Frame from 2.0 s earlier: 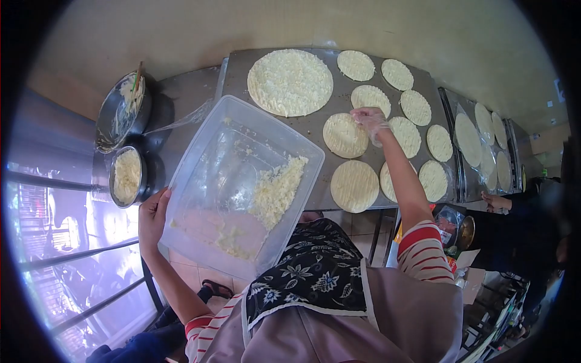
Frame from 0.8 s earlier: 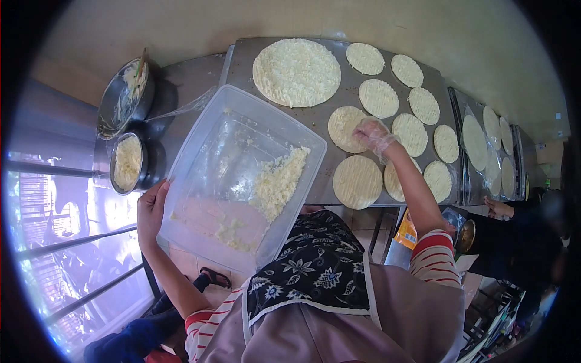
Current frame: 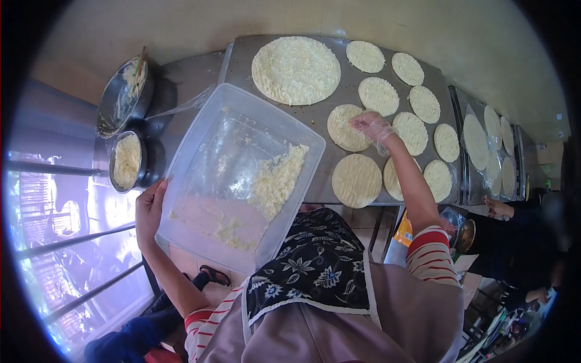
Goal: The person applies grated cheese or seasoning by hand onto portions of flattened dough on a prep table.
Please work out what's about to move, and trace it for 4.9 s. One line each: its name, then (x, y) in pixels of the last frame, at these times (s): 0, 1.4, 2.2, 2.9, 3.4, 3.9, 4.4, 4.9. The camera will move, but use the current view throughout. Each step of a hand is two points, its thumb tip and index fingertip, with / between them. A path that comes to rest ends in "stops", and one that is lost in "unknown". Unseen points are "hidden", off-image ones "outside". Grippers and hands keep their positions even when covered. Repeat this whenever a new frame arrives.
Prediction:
right hand: (355, 125)/(353, 123) (356, 120)/(351, 117) (370, 117)/(369, 120) (357, 120)/(361, 119) (368, 143)/(365, 143) (353, 162)/(352, 164) (284, 166)/(285, 165) (276, 172)/(277, 168)

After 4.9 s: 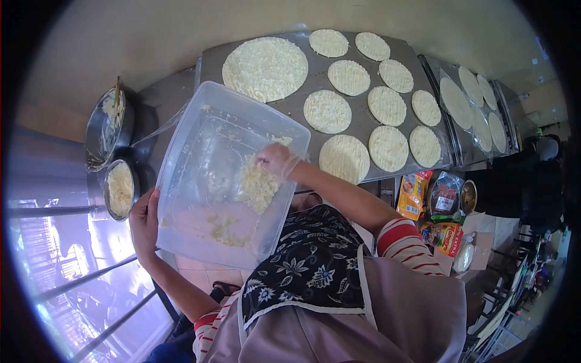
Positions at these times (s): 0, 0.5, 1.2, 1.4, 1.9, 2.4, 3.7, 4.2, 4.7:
right hand: (263, 166)/(263, 163) (342, 130)/(334, 128) (365, 147)/(365, 146) (366, 154)/(365, 152) (352, 153)/(351, 151) (332, 149)/(330, 144) (326, 149)/(321, 149) (341, 167)/(336, 165) (359, 171)/(355, 168)

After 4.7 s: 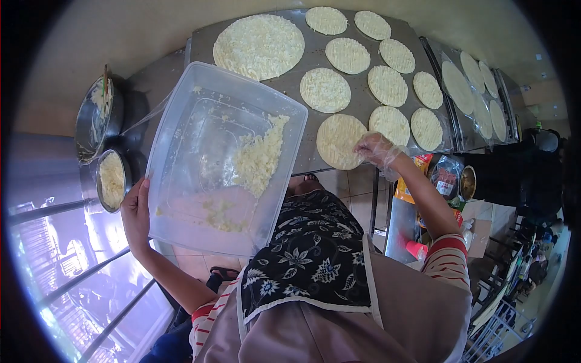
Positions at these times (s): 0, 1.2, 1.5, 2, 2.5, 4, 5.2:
right hand: (359, 153)/(355, 149) (330, 133)/(325, 132) (330, 141)/(328, 136) (332, 148)/(336, 144) (250, 154)/(252, 154) (363, 133)/(360, 130) (245, 182)/(246, 181)

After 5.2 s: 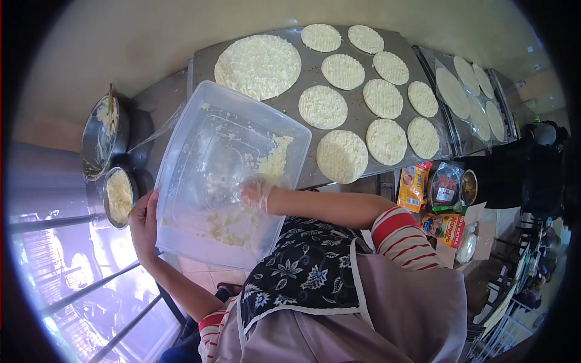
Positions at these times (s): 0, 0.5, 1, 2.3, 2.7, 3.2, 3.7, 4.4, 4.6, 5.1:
right hand: (249, 198)/(250, 197) (270, 152)/(260, 151) (395, 124)/(394, 122) (387, 150)/(386, 149) (399, 151)/(396, 151) (409, 141)/(407, 137) (351, 128)/(347, 121) (262, 178)/(263, 178) (265, 160)/(262, 161) (391, 137)/(389, 134)

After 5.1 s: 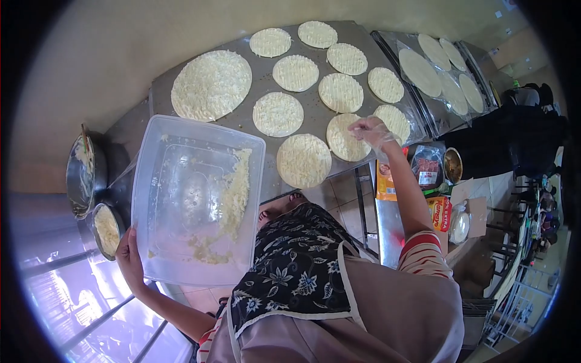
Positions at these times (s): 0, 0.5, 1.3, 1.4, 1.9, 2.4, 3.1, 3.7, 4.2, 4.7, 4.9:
right hand: (351, 133)/(349, 129) (352, 127)/(351, 125) (351, 118)/(349, 118) (348, 117)/(345, 115) (363, 125)/(363, 124) (366, 144)/(363, 143) (231, 176)/(229, 165) (226, 184)/(224, 183) (377, 102)/(370, 96) (389, 109)/(388, 104) (384, 111)/(382, 109)

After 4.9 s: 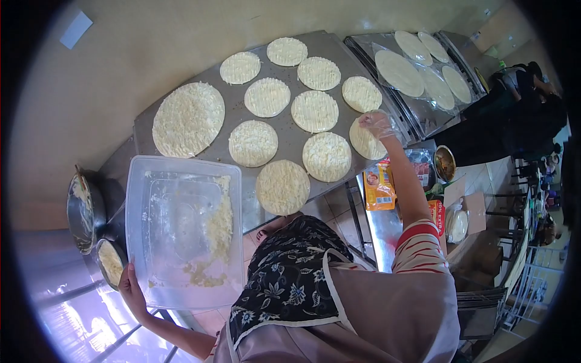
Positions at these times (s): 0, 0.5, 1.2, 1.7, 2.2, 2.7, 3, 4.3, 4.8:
left hand: (129, 267)/(130, 260) (130, 267)/(133, 262) (129, 266)/(133, 261) (130, 266)/(130, 258) (130, 268)/(134, 263) (132, 269)/(133, 264) (132, 270)/(133, 267) (132, 270)/(136, 264) (133, 268)/(139, 269)
right hand: (361, 123)/(360, 121) (362, 132)/(360, 130) (377, 146)/(376, 144) (379, 133)/(376, 131) (374, 128)/(371, 125) (371, 118)/(373, 115) (234, 189)/(232, 185) (337, 128)/(328, 123) (370, 119)/(369, 117)

